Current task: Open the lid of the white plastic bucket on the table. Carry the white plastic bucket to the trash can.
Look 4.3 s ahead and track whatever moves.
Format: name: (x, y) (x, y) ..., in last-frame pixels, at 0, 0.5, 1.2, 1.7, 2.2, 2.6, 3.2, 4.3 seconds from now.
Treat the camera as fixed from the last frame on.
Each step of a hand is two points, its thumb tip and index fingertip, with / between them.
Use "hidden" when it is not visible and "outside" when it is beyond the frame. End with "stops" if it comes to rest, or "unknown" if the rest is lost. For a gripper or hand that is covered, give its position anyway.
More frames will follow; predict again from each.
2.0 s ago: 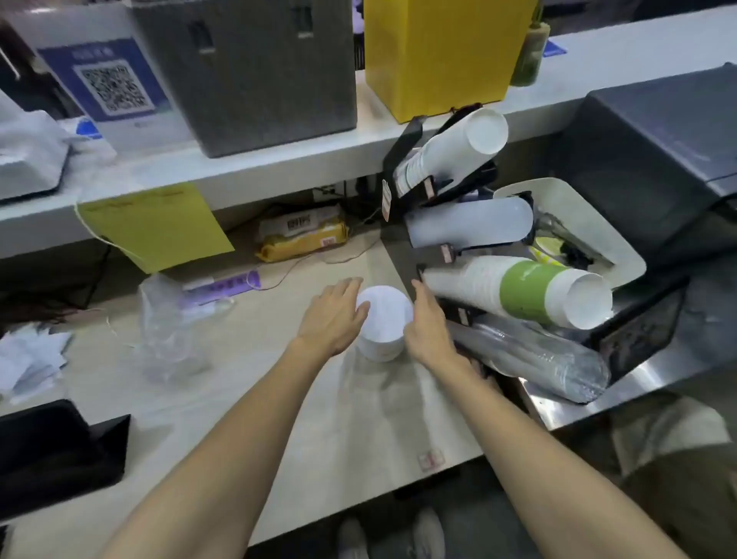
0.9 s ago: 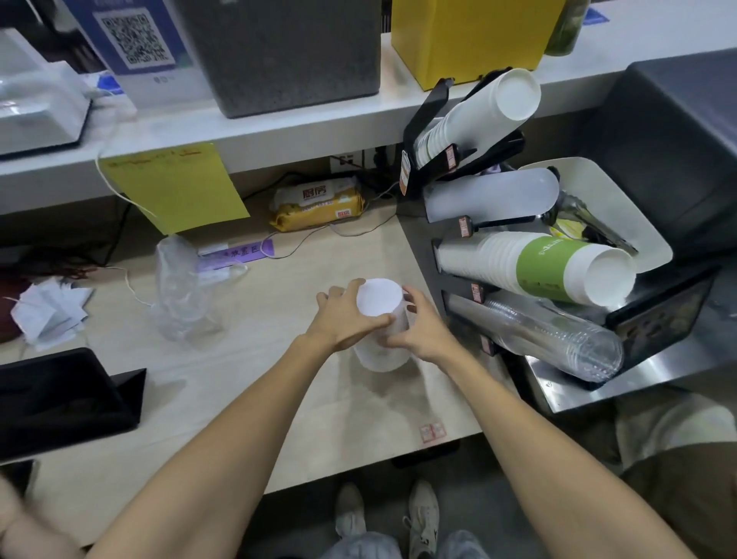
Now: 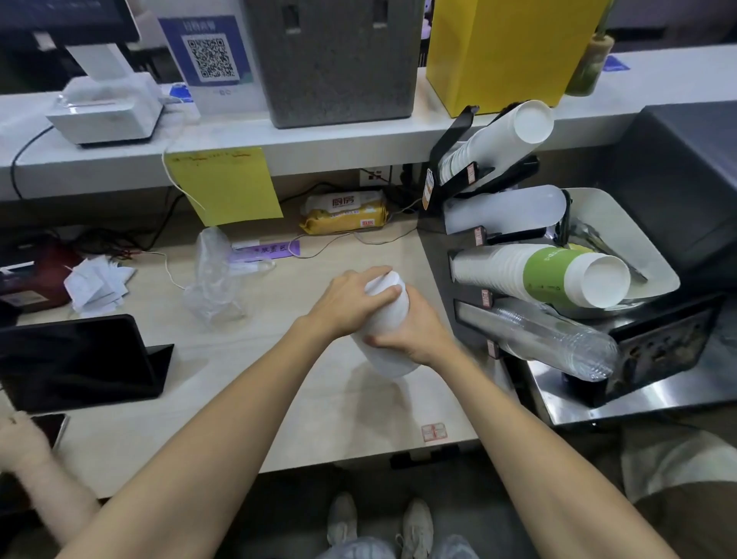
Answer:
white plastic bucket: (386, 332) (380, 324) (390, 336) (382, 335) (382, 327) (385, 325) (410, 295) (429, 309)
round white plastic lid: (383, 294) (364, 307) (368, 322) (359, 322) (358, 319) (364, 320) (357, 296) (386, 297)
left hand: (396, 284)/(392, 270) (382, 271)/(369, 259) (383, 310)/(376, 287) (382, 321)/(376, 283) (371, 277)/(361, 286) (379, 281)/(379, 319) (357, 265)/(370, 288) (363, 291)/(369, 297)
right hand: (366, 335)/(376, 297) (364, 341)/(378, 284) (372, 360)/(380, 299) (361, 359)/(370, 307) (366, 356)/(376, 297) (374, 351)/(384, 292) (387, 306)/(408, 274) (405, 309)/(451, 288)

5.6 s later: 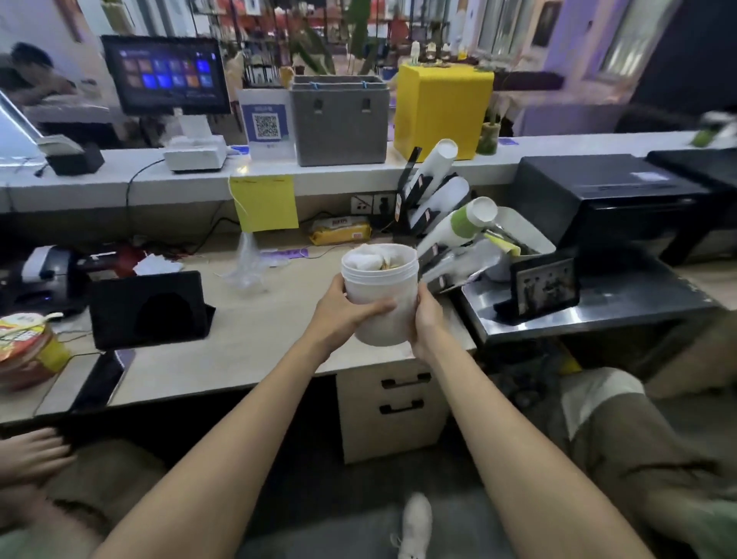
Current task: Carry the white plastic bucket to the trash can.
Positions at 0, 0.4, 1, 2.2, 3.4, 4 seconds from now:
white plastic bucket: (381, 295) (491, 414) outside outside outside outside
left hand: (396, 306)/(365, 274) (527, 461)/(476, 373) unknown
right hand: (420, 282)/(394, 289) (552, 407)/(501, 397) unknown

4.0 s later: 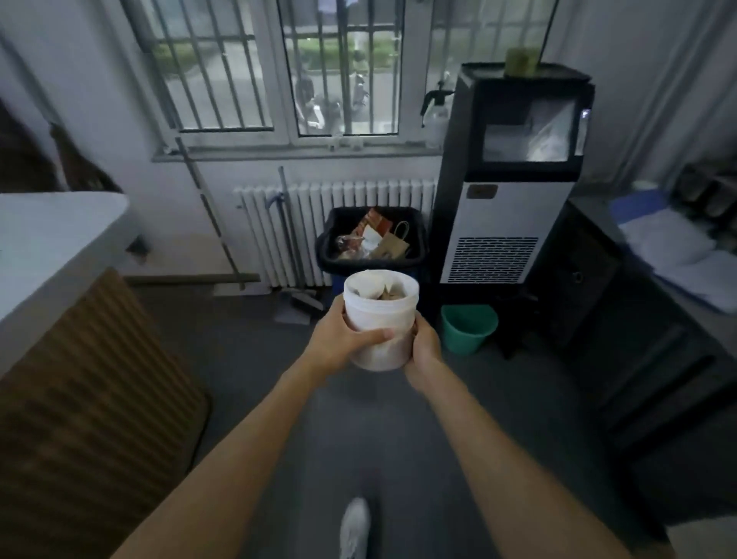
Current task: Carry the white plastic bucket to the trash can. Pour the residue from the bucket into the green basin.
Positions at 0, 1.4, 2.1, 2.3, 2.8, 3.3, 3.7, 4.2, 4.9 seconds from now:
white plastic bucket: (380, 319) (466, 322) (458, 327) (458, 328) (459, 342) (469, 348) (469, 352) stops
green plastic basin: (468, 327) (468, 327) (478, 324) (475, 321) (476, 341) (476, 334) stops
left hand: (394, 334)/(363, 292) (470, 327)/(474, 311) (464, 332)/(455, 320) (464, 332)/(453, 321) (465, 345)/(455, 335) (478, 343)/(466, 346) (471, 340)/(457, 346) (467, 342)/(463, 352) (465, 343)/(461, 351)
right hand: (408, 312)/(389, 317) (480, 330)/(469, 327) (482, 329)/(478, 331) (478, 332)/(475, 330) (485, 369)/(482, 368) (487, 355)/(484, 357) (473, 339)/(480, 352) (474, 342)/(475, 358) (472, 344)/(474, 357)

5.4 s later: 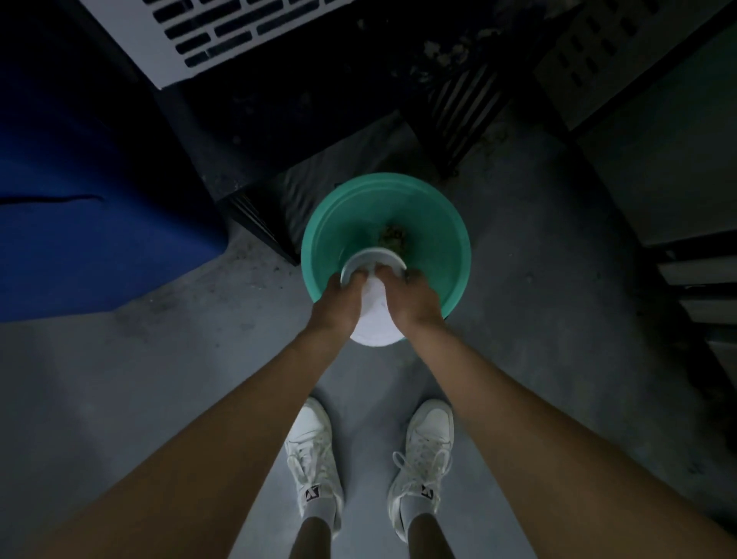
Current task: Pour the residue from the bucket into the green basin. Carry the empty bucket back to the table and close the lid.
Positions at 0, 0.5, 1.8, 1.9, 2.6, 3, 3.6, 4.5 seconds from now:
white plastic bucket: (374, 297) (369, 297) (365, 323) (365, 314) (355, 290) (347, 240) (341, 201) (393, 172)
green plastic basin: (386, 254) (386, 254) (386, 254) (386, 254) (372, 277) (366, 231) (384, 148) (384, 54)
left hand: (367, 262)/(358, 271) (352, 273)/(348, 281) (353, 285)/(348, 282) (355, 289)/(340, 280) (361, 267)/(324, 269) (345, 226)/(323, 216) (344, 192)/(311, 175) (419, 174)/(355, 117)
right hand: (380, 261)/(394, 271) (374, 266)/(389, 277) (374, 283)/(384, 303) (372, 287)/(385, 298) (416, 322)/(422, 340) (411, 277)/(406, 278) (389, 162)/(375, 162) (443, 218)/(417, 245)

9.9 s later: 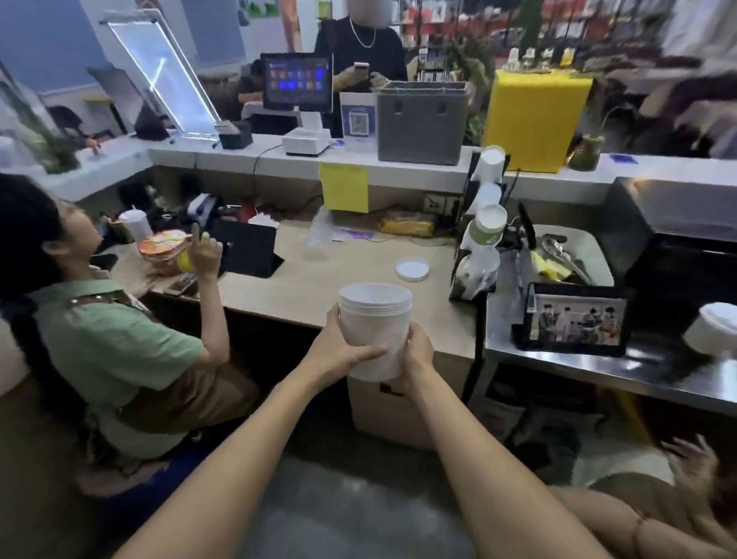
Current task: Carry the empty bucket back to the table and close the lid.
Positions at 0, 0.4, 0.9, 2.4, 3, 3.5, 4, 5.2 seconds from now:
white plastic bucket: (374, 331) (385, 285) (392, 276) (393, 264) (383, 264) (382, 266) (387, 272) (381, 265)
round white plastic lid: (412, 270) (412, 270) (412, 270) (396, 243) (393, 254) (394, 250) (400, 269) (395, 259)
left hand: (387, 349)/(350, 303) (396, 286)/(371, 268) (398, 282)/(379, 264) (400, 277)/(390, 252) (383, 274)/(389, 250) (386, 269)/(393, 255) (390, 284)/(388, 259) (380, 276)/(379, 263)
right hand: (399, 326)/(382, 331) (407, 289)/(395, 289) (410, 281)/(400, 283) (404, 249)/(405, 244) (379, 250)/(394, 244) (380, 250)/(388, 240) (386, 245)/(399, 260) (383, 249)/(390, 243)

